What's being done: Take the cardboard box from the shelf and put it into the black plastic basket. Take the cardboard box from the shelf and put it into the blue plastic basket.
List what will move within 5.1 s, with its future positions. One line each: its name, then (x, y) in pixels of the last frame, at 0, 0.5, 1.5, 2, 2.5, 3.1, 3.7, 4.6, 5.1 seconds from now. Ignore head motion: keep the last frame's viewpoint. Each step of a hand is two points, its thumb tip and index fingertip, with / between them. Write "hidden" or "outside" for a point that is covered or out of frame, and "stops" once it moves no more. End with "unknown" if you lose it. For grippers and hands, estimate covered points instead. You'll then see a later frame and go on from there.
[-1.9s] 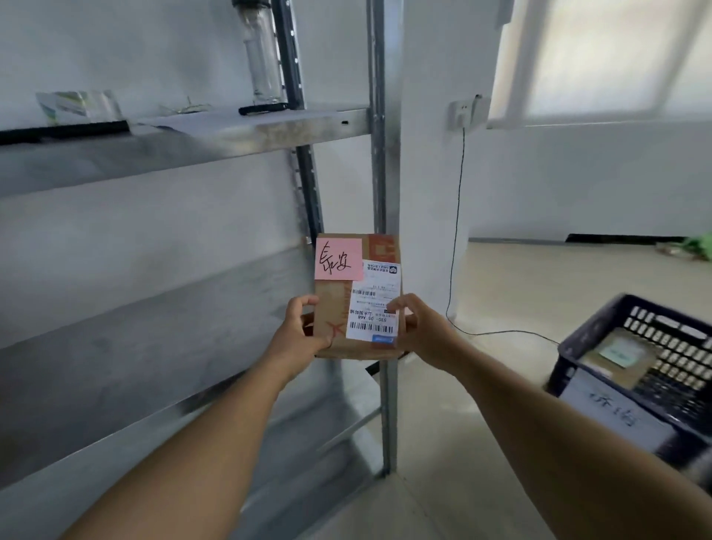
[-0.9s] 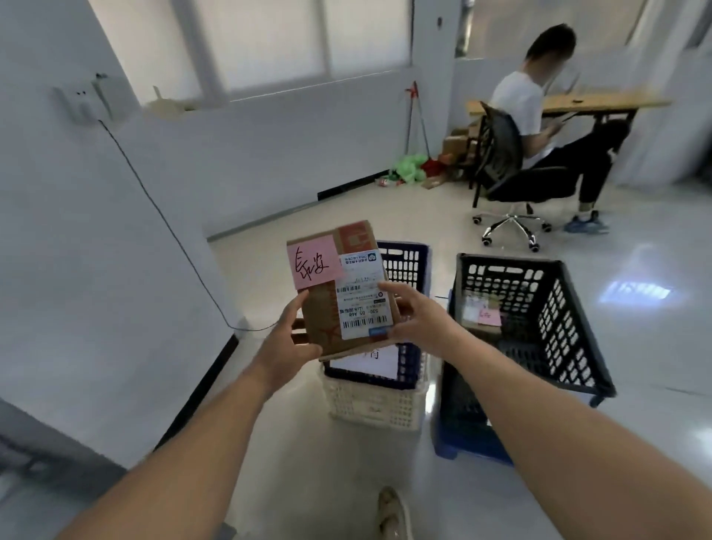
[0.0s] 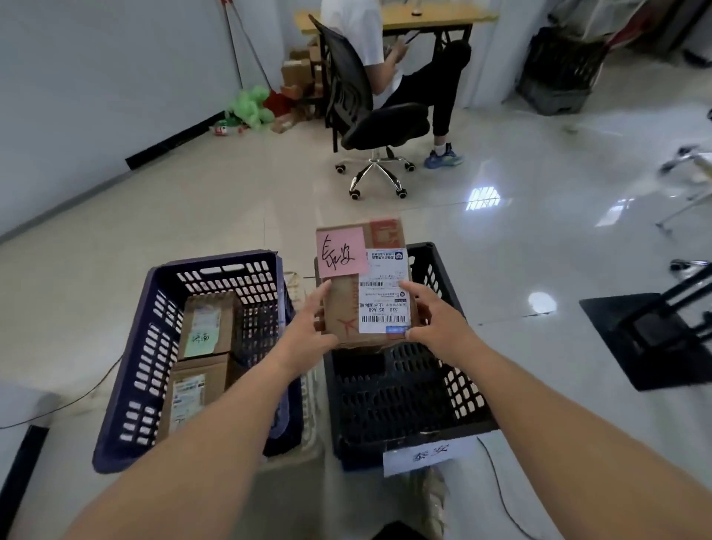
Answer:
cardboard box with red print and pink note: (364, 283) (405, 272) (402, 308) (403, 307) (405, 295) (405, 295) hidden hidden hidden
left hand: (340, 338)/(333, 280) (386, 313)/(377, 275) (387, 336)/(384, 312) (384, 336)/(380, 317) (367, 309)/(351, 290) (273, 370)/(226, 359) outside unknown
right hand: (408, 335)/(399, 281) (438, 309)/(427, 273) (422, 332)/(419, 308) (419, 335)/(418, 308) (396, 311)/(394, 293) (295, 352)/(279, 315) outside unknown

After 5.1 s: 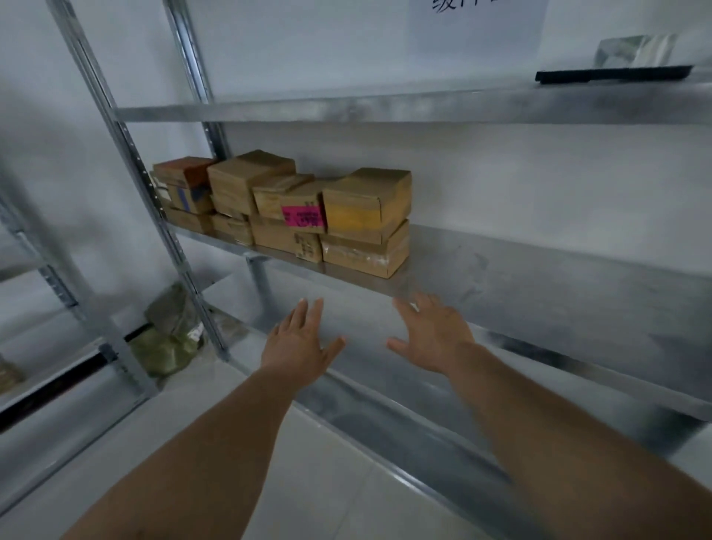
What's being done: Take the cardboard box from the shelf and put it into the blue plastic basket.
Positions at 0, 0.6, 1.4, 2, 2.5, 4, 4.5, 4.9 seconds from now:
cardboard box with yellow tape: (368, 203) (368, 203) (382, 195) (472, 242) (559, 277) outside hidden hidden
left hand: (343, 332)/(318, 291) (342, 219)/(323, 198) (349, 181)/(353, 167) (427, 243)/(431, 225) (517, 189)/(521, 233) outside unknown
right hand: (385, 335)/(396, 294) (385, 241)/(407, 225) (388, 199)/(400, 192) (474, 240)/(488, 247) (657, 231)/(602, 287) unknown

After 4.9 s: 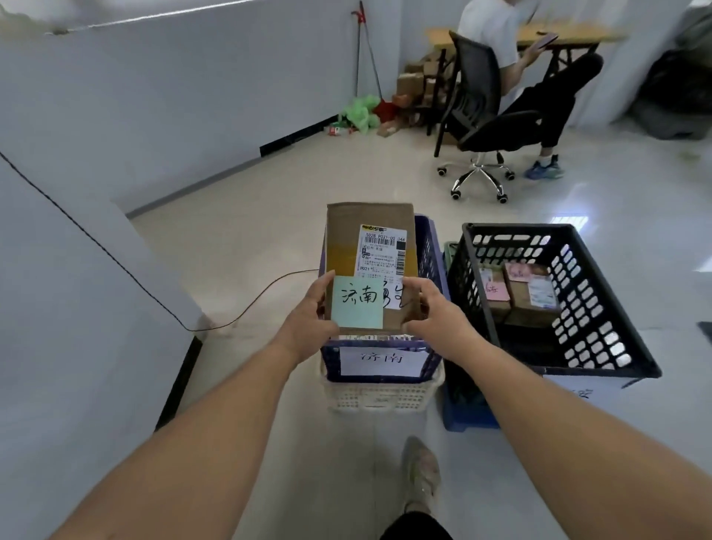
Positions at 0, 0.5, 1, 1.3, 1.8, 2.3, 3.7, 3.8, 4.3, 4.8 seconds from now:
cardboard box with yellow tape: (372, 268) (402, 245) (404, 295) (408, 304) (407, 321) (404, 331) hidden hidden hidden hidden
left hand: (340, 327)/(333, 272) (391, 271)/(382, 236) (386, 313)/(384, 284) (389, 321)/(387, 292) (386, 336)/(387, 307) (386, 338)/(389, 327) (259, 351)/(210, 343) (241, 390)/(183, 386) unknown
right hand: (405, 326)/(401, 277) (436, 264)/(430, 237) (428, 304)/(423, 289) (421, 308)/(424, 297) (423, 332)/(423, 320) (415, 346)/(418, 341) (274, 329)/(264, 308) (254, 369)/(238, 344) outside unknown

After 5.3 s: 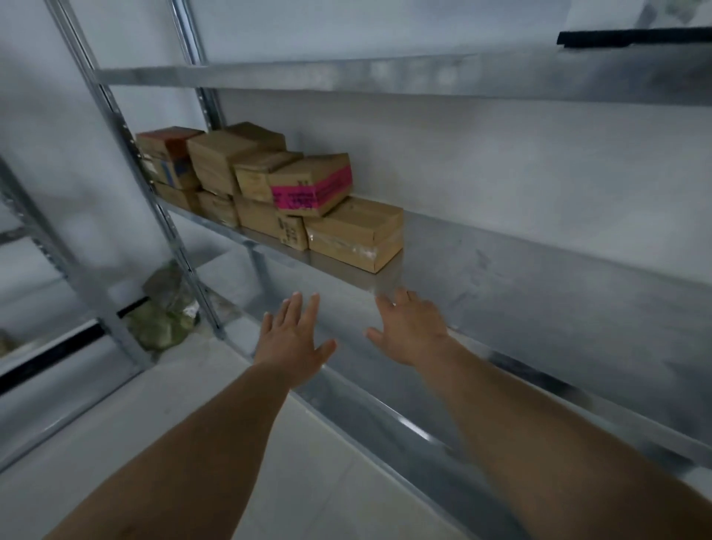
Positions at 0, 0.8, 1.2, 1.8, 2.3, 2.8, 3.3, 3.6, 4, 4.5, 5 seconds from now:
cardboard box with magenta tape: (311, 184) (317, 191) (330, 194) (406, 182) (480, 231) (622, 347) outside outside hidden hidden hidden
left hand: (334, 333)/(313, 284) (289, 187)/(271, 176) (277, 166)/(277, 178) (332, 190)/(344, 150) (413, 143)/(424, 187) (543, 320)/(598, 255) outside outside unknown
right hand: (365, 324)/(380, 295) (326, 204)/(347, 197) (314, 163)/(325, 181) (364, 203)/(390, 162) (485, 167)/(470, 211) (637, 388)/(690, 323) outside outside unknown

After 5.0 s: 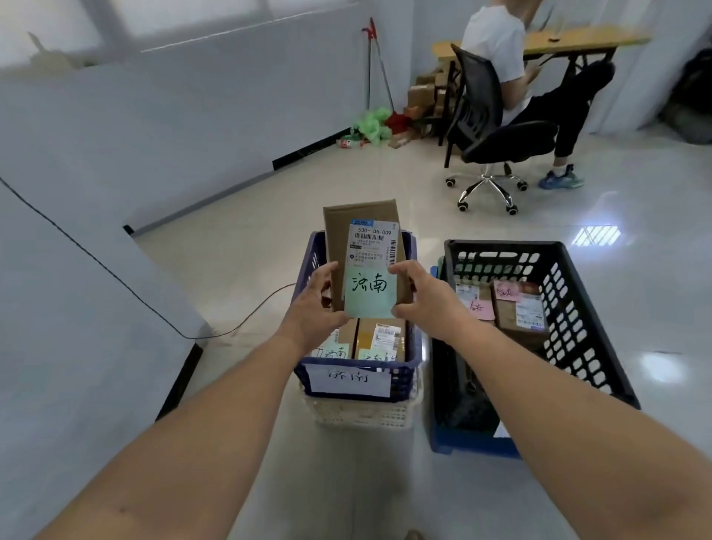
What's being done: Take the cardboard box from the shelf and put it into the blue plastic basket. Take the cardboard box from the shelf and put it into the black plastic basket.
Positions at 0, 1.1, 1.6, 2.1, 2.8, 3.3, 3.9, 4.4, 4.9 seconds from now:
cardboard box with magenta tape: (366, 258) (380, 271) (380, 289) stops
left hand: (350, 315)/(338, 261) (364, 285)/(361, 260) (366, 302)/(366, 280) (360, 302)/(366, 292) (323, 299)/(314, 291) (241, 405)/(210, 386) outside unknown
right hand: (395, 309)/(390, 267) (391, 283)/(390, 266) (392, 296)/(391, 286) (384, 304)/(385, 300) (358, 293)/(353, 286) (251, 399)/(236, 364) outside unknown

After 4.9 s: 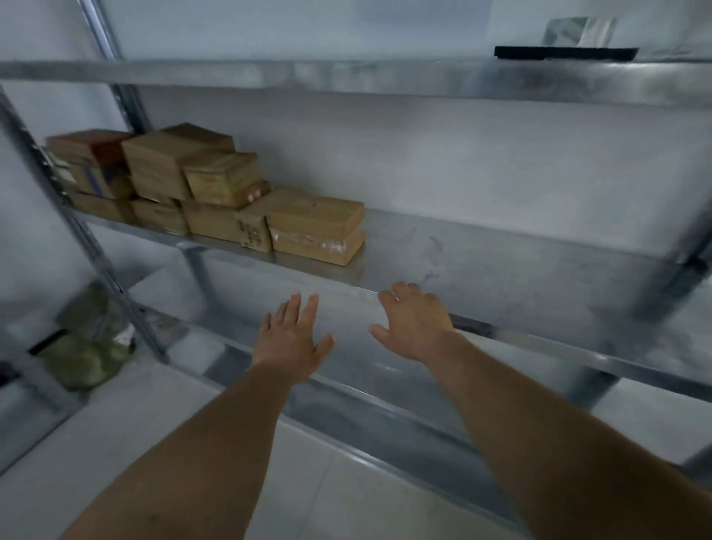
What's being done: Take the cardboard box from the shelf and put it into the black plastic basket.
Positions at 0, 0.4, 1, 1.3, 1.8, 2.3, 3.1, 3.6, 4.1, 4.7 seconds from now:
wide cardboard box with clear tape: (317, 228) (317, 228) (317, 228) (334, 234) (374, 240) (402, 248) (481, 299) (711, 396) outside hidden
left hand: (333, 329)/(312, 287) (321, 260)/(305, 235) (292, 207)/(284, 194) (293, 194)/(289, 190) (330, 212)/(330, 210) (353, 189)/(353, 219) (426, 256)/(426, 245) (598, 360)/(605, 328) outside outside
right hand: (368, 321)/(383, 293) (355, 262)/(369, 243) (343, 223)/(360, 218) (341, 216)/(357, 220) (384, 231)/(404, 228) (427, 209)/(438, 239) (505, 305)/(542, 298) outside outside unknown

